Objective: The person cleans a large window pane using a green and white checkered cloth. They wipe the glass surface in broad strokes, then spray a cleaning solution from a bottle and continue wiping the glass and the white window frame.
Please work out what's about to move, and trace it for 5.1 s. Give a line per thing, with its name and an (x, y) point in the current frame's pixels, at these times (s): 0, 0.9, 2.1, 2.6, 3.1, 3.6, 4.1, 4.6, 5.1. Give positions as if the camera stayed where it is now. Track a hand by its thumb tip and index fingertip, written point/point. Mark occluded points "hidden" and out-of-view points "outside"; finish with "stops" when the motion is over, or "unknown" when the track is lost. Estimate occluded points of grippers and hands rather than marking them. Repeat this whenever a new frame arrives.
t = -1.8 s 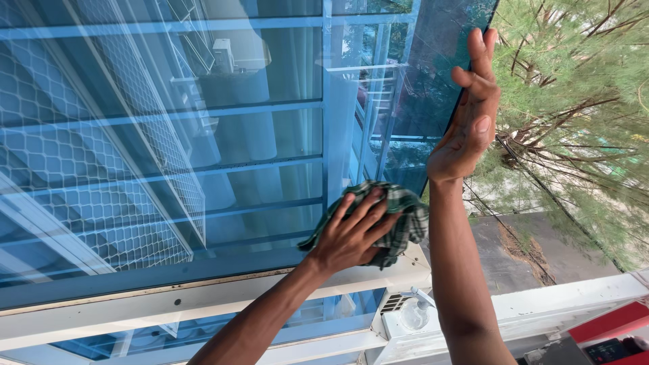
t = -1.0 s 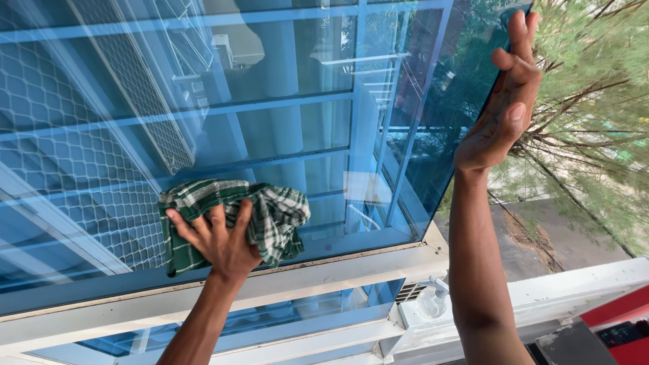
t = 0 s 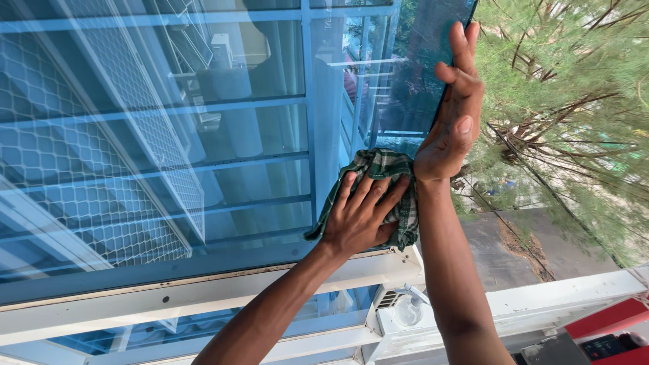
green and white checkered cloth: (370, 198) (196, 219) (363, 166) (196, 192) (245, 175) (390, 142) (300, 168) (98, 186) (256, 150)
left hand: (401, 219)/(408, 179) (245, 226)/(209, 188) (388, 195)/(406, 146) (247, 206)/(221, 162) (300, 192)/(266, 140) (427, 159)/(439, 113) (347, 206)/(333, 148) (158, 183)/(118, 145) (317, 169)/(281, 116)
right hand: (466, 118)/(434, 73) (464, 124)/(443, 74) (471, 124)/(458, 65) (474, 121)/(460, 70) (472, 122)/(458, 67) (478, 127)/(452, 72) (479, 124)/(461, 73) (476, 120)/(463, 72) (476, 126)/(466, 68)

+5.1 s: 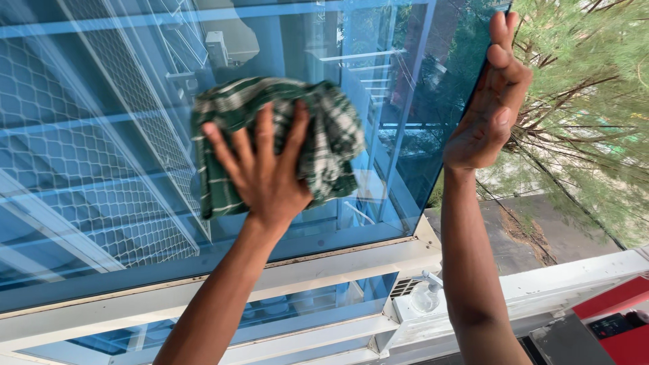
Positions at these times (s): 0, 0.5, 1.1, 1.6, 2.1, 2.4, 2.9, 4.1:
green and white checkered cloth: (276, 144) (414, 116) (279, 133) (155, 146) (357, 117) (417, 115) (346, 118) (399, 85)
left hand: (337, 161)/(301, 108) (449, 139)/(465, 95) (327, 177)/(312, 110) (243, 151)/(161, 96) (403, 143)/(386, 86) (442, 148)/(471, 94) (388, 148)/(386, 93) (433, 119)/(440, 51)
right hand: (502, 111)/(491, 54) (505, 111)/(486, 57) (514, 109)/(495, 59) (507, 111)/(493, 59) (510, 118)/(494, 56) (506, 117)/(488, 57) (508, 115)/(497, 61) (501, 121)/(507, 49)

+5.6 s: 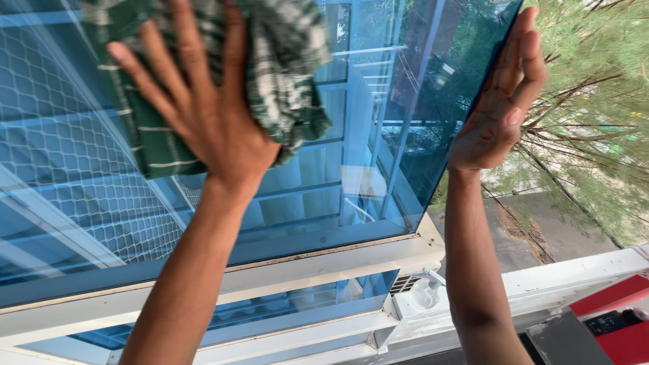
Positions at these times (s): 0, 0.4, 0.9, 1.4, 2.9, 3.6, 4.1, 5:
green and white checkered cloth: (211, 76) (407, 64) (430, 57) (171, 86) (170, 62) (157, 69) (162, 142) (284, 32)
left hand: (303, 82)/(229, 5) (430, 98)/(455, 10) (452, 81)/outside (255, 84)/outside (178, 249)/(175, 232) outside outside (16, 120)/outside
right hand: (510, 114)/(534, 35) (510, 120)/(522, 42) (516, 118)/(534, 51) (499, 112)/(534, 49) (167, 60)/(118, 12) (167, 108)/(108, 44) (166, 166)/(111, 145) (268, 35)/outside

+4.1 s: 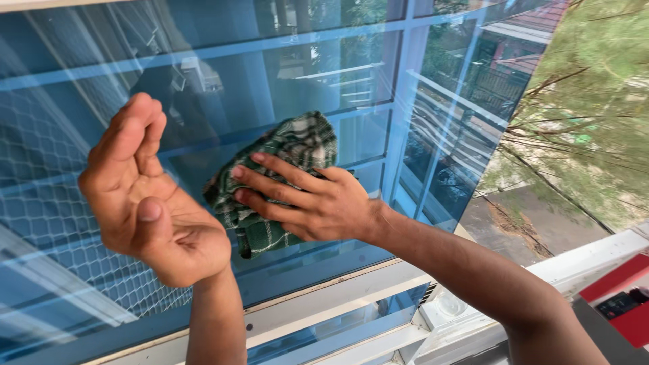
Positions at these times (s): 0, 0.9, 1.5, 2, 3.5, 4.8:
green and white checkered cloth: (274, 182) (417, 69) (460, 68) (273, 120) (357, 101) (438, 140)
left hand: (149, 193)/(133, 120) (191, 177)/(149, 113) (218, 179)/(162, 109) (198, 181)/(148, 107) (228, 178)/(193, 107) (221, 170)/(176, 102)
right hand: (273, 206)/(234, 191) (398, 72)/(419, 7) (434, 78)/(465, 22) (270, 155)/(259, 104) (340, 131)/(348, 76) (412, 163)/(430, 114)

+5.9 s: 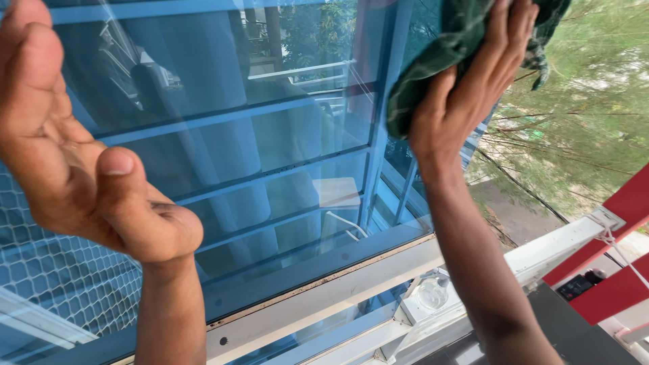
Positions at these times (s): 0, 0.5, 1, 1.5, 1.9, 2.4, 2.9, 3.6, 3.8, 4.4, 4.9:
green and white checkered cloth: (472, 53) (101, 94) (277, 156) (403, 90) (250, 222) (441, 96) (274, 215) (264, 245) (247, 269) (416, 153) (447, 116)
left hand: (128, 154)/(40, 43) (90, 197)/(37, 128) (97, 171)/(24, 96) (129, 157)/(47, 58) (101, 174)/(20, 81) (110, 166)/(10, 53) (106, 177)/(43, 115) (118, 168)/(43, 82) (120, 163)/(54, 88) (166, 165)/(119, 91) (160, 173)/(107, 98)
right hand: (449, 61)/outside (133, 122)/(27, 77) (281, 174)/(244, 140) (369, 127)/(398, 71) (263, 249)/(229, 230) (402, 135)/(441, 75) (274, 243)/(250, 219) (260, 268)/(239, 251) (261, 294)/(228, 283) (396, 179)/(410, 136) (421, 150)/(435, 99)

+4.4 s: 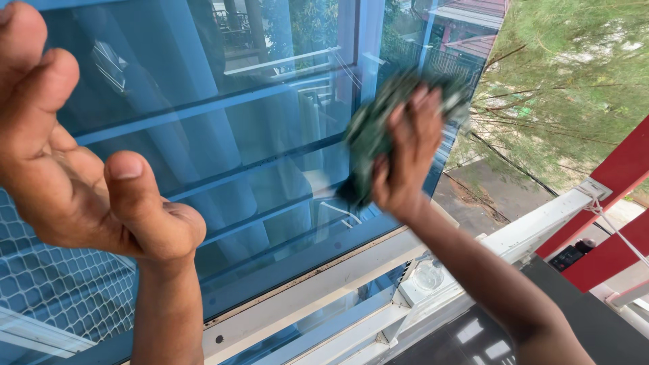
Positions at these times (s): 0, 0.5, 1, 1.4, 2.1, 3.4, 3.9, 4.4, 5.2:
green and white checkered cloth: (401, 132) (430, 91) (417, 181) (462, 39) (387, 195) (412, 113) (303, 205) (356, 180) (232, 291)
left hand: (128, 152)/(63, 69) (123, 162)/(50, 78) unknown
right hand: (382, 160)/(394, 114) (406, 128)/(418, 74) (405, 190)/(418, 154) (454, 46)/outside (374, 211)/(379, 174) (396, 144)/(398, 102) (302, 223)/(290, 196) (347, 202)/(340, 170) (266, 293)/(237, 300)

